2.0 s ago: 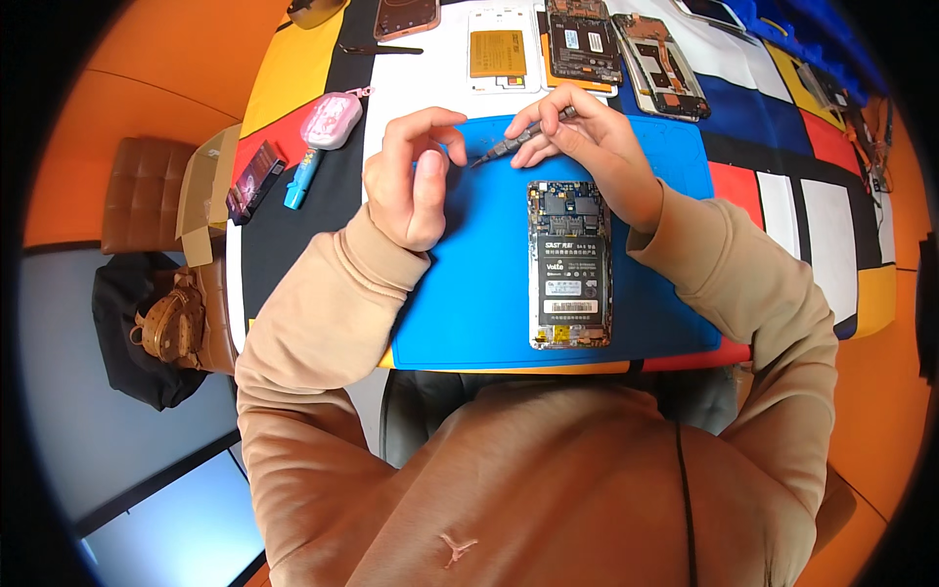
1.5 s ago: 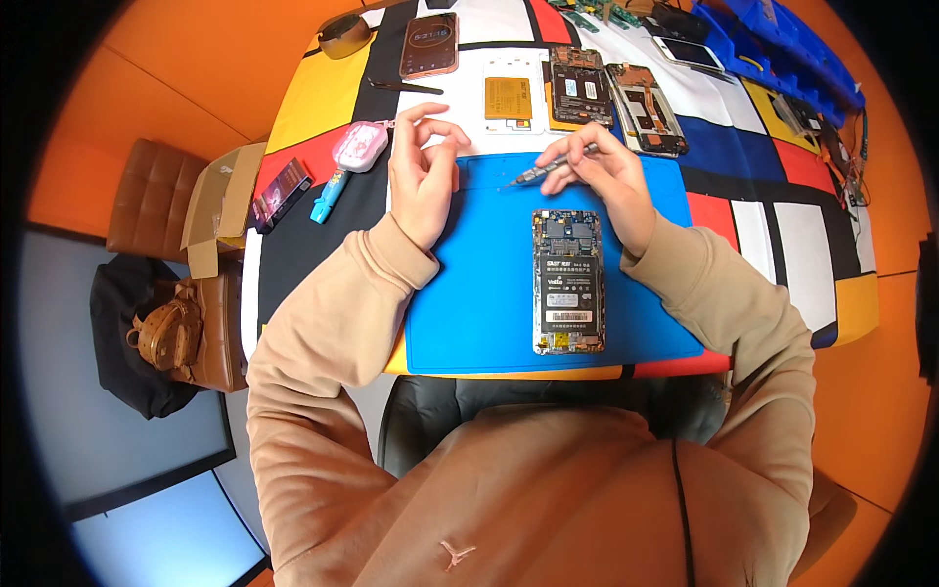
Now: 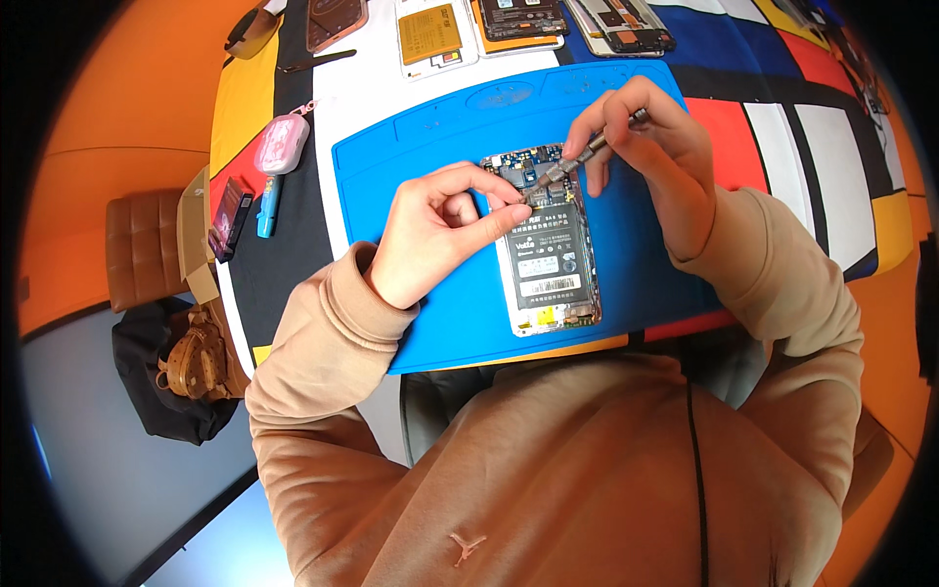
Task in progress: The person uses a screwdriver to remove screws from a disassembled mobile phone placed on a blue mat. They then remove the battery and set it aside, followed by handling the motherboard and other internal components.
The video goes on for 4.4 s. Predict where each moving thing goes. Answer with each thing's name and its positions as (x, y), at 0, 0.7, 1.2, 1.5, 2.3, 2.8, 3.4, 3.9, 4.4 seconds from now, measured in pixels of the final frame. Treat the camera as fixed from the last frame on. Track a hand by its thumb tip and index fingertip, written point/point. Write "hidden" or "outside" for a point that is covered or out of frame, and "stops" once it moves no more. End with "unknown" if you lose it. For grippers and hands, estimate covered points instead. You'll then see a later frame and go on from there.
silver precision screwdriver: (582, 156) (582, 157) (584, 160) (583, 161) (627, 184) (619, 182) (611, 192) (611, 175) (612, 169)
left hand: (519, 217)/(516, 206) (520, 216)/(516, 206) (524, 219)/(518, 208) (522, 218)/(517, 208) (474, 165)/(494, 145) stops
right hand: (621, 128)/(613, 142) (625, 124)/(617, 141) (626, 127)/(621, 146) (625, 134)/(617, 142) (641, 165)/(636, 134) (627, 170)/(619, 136) (607, 185)/(581, 160) (590, 175)/(590, 137) (614, 151)/(625, 151)

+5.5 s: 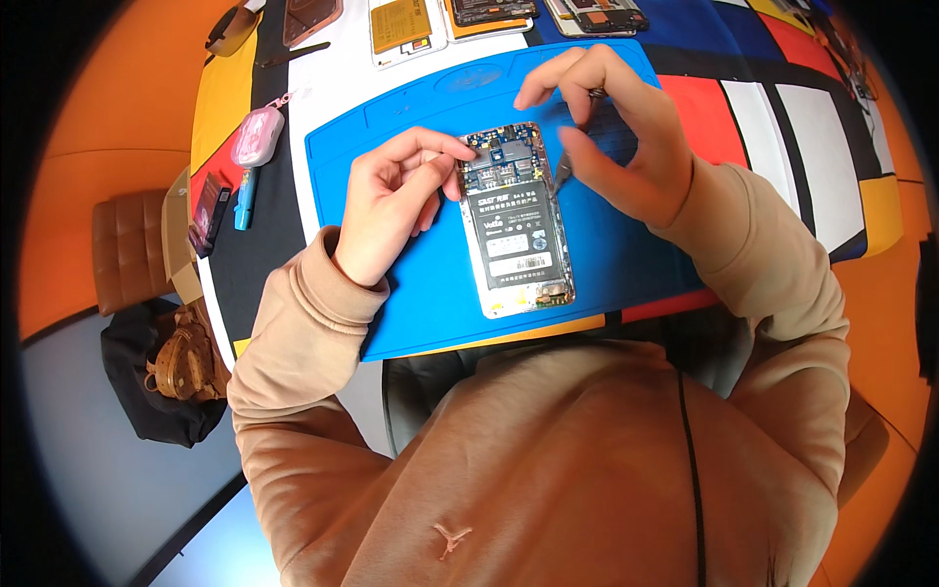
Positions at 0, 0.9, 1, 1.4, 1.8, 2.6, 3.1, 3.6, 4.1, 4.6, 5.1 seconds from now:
silver precision screwdriver: (575, 145) (590, 119) (591, 117) (557, 85) (556, 83) (577, 115) (563, 145) (566, 143) (563, 144) stops
left hand: (446, 158)/(472, 155) (382, 126)/(387, 110) (383, 125)/(389, 109) (401, 107)/(394, 99) (405, 99)/(397, 90) (477, 209)/(475, 189) (478, 218)/(477, 195) (480, 213)/(477, 190) stops
right hand: (565, 131)/(592, 127) (586, 85)/(589, 67) (588, 80)/(589, 65) (578, 60)/(556, 53) (573, 58)/(553, 53) (605, 94)/(585, 77) (588, 134)/(573, 119) stops

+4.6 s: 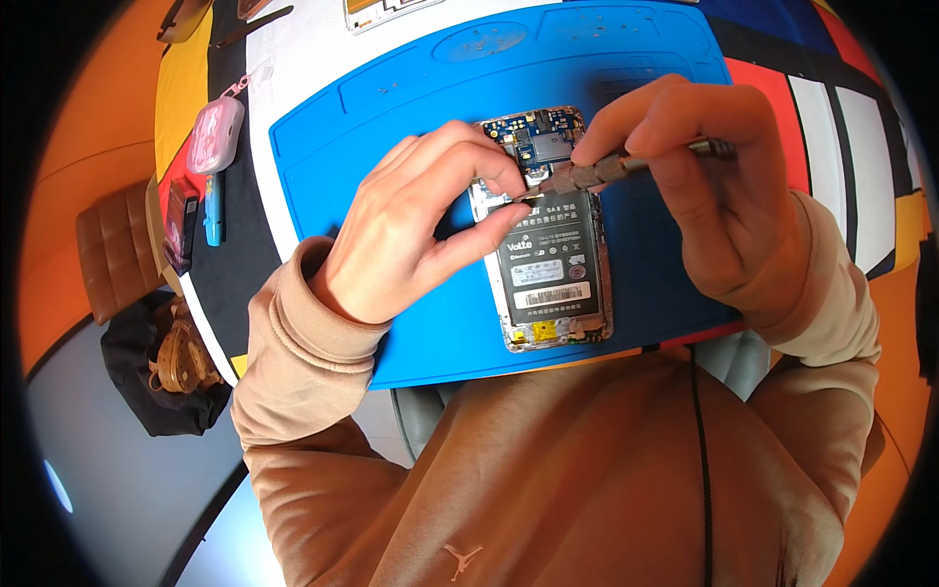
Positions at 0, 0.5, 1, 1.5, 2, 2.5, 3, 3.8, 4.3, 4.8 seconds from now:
silver precision screwdriver: (622, 167) (625, 168) (670, 184) (660, 264) (660, 283) (656, 285) (655, 279) (664, 270) (663, 275) (670, 261)
left hand: (505, 218)/(501, 191) (503, 217)/(502, 189) (502, 211)/(516, 170) (396, 120)/(427, 107) (409, 131)/(440, 114) (415, 133)/(436, 125) (417, 128)/(437, 124) (418, 127)/(439, 123) (424, 136)/(436, 132) unknown
right hand: (659, 152)/(642, 131) (667, 150)/(651, 133) (693, 168)/(690, 145) (648, 300)/(726, 321) (670, 306)/(717, 347) (679, 331)/(712, 363) (672, 318)/(713, 350) (681, 253)/(720, 265) (670, 246)/(708, 270) (673, 228)/(718, 256)

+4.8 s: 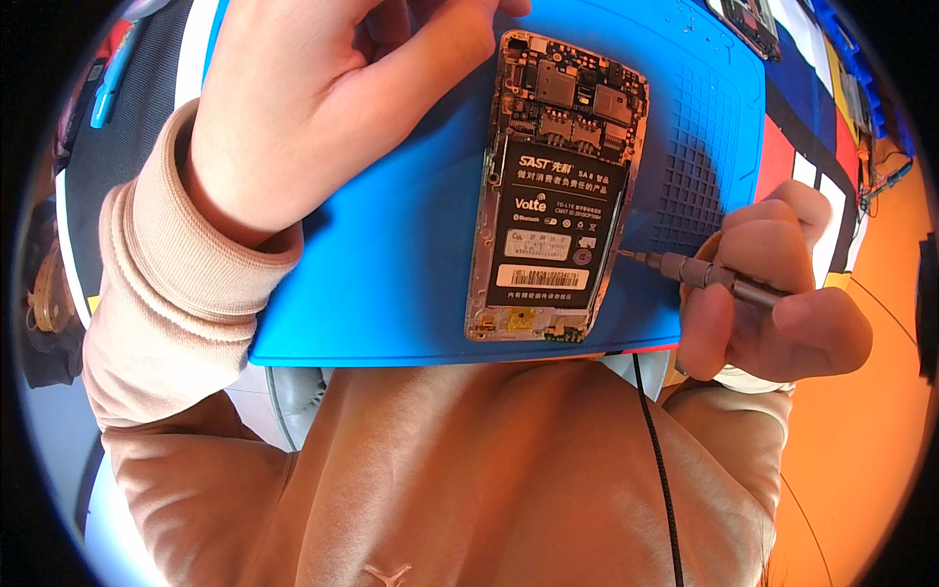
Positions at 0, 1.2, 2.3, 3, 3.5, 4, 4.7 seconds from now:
silver precision screwdriver: (716, 279) (728, 281) (665, 270) (713, 237) (718, 225) (725, 229) (706, 241)
right hand: (715, 245)/(785, 295) (706, 243)/(778, 314) (676, 275)/(694, 293) (685, 238)/(732, 201) (686, 229)/(735, 184) (694, 229)/(753, 199) (642, 275)/(785, 273)

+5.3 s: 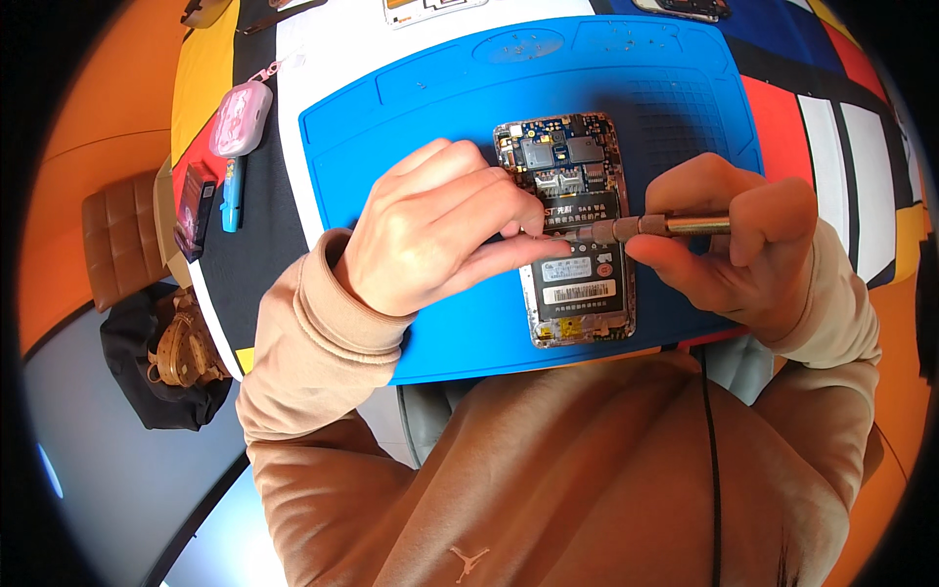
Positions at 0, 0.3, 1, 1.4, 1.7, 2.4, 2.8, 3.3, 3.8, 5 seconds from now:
silver precision screwdriver: (651, 226) (653, 231) (682, 238) (708, 302) (709, 306) (711, 302) (695, 295) (708, 262) (703, 202) (678, 96)
left hand: (545, 255)/(520, 232) (545, 257)/(521, 230) (542, 265)/(531, 205) (499, 182)/(509, 163) (497, 176)/(505, 161) (486, 186)/(512, 163) (577, 318)/(596, 287) (544, 282)/(574, 262) (502, 196)/(516, 187) (433, 249)/(552, 176)
right hand: (628, 264)/(728, 233) (628, 268)/(731, 235) (671, 250)/(768, 253) (686, 264)/(766, 278) (688, 266)/(756, 287) (692, 251)/(755, 276) (709, 241)/(774, 268) (717, 213)/(783, 232) (686, 150)/(732, 145) (653, 57)/(689, 60)

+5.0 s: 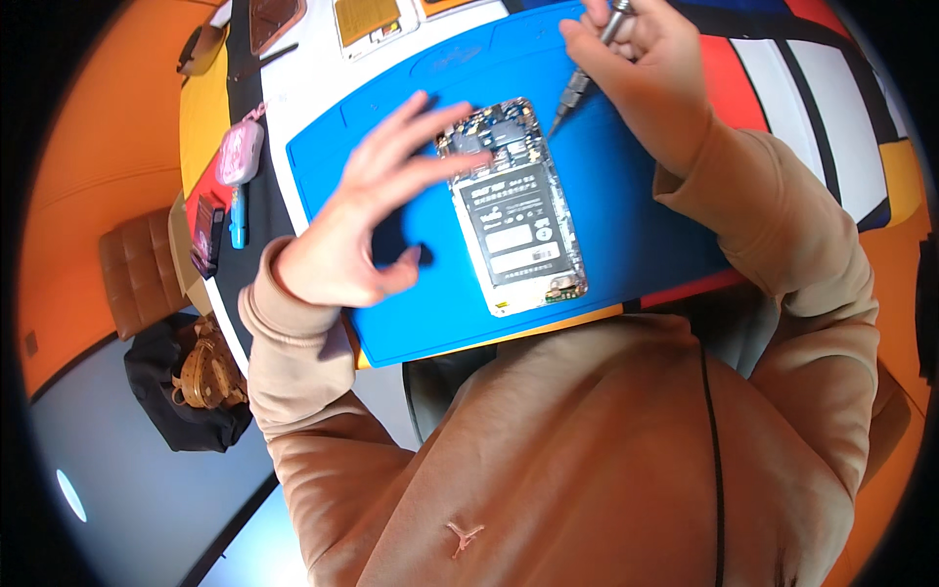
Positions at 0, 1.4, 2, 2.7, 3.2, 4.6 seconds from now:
silver precision screwdriver: (588, 68) outside (570, 40) (539, 41) (551, 42) (593, 85)
opened phone with black SAST battery: (512, 208) (439, 153) (348, 185) (417, 210) (471, 191) (467, 189)
left hand: (400, 241)/(484, 162) (378, 189)/(381, 172) (321, 218)/(328, 199) (402, 161)/(403, 191) (446, 140)/(418, 175) (414, 131)/(400, 150)
right hand: (560, 40)/(587, 32) outside (546, 7)/(580, 1) (536, 26)/(562, 29) (561, 19)/(595, 24) (584, 73)/(652, 53)

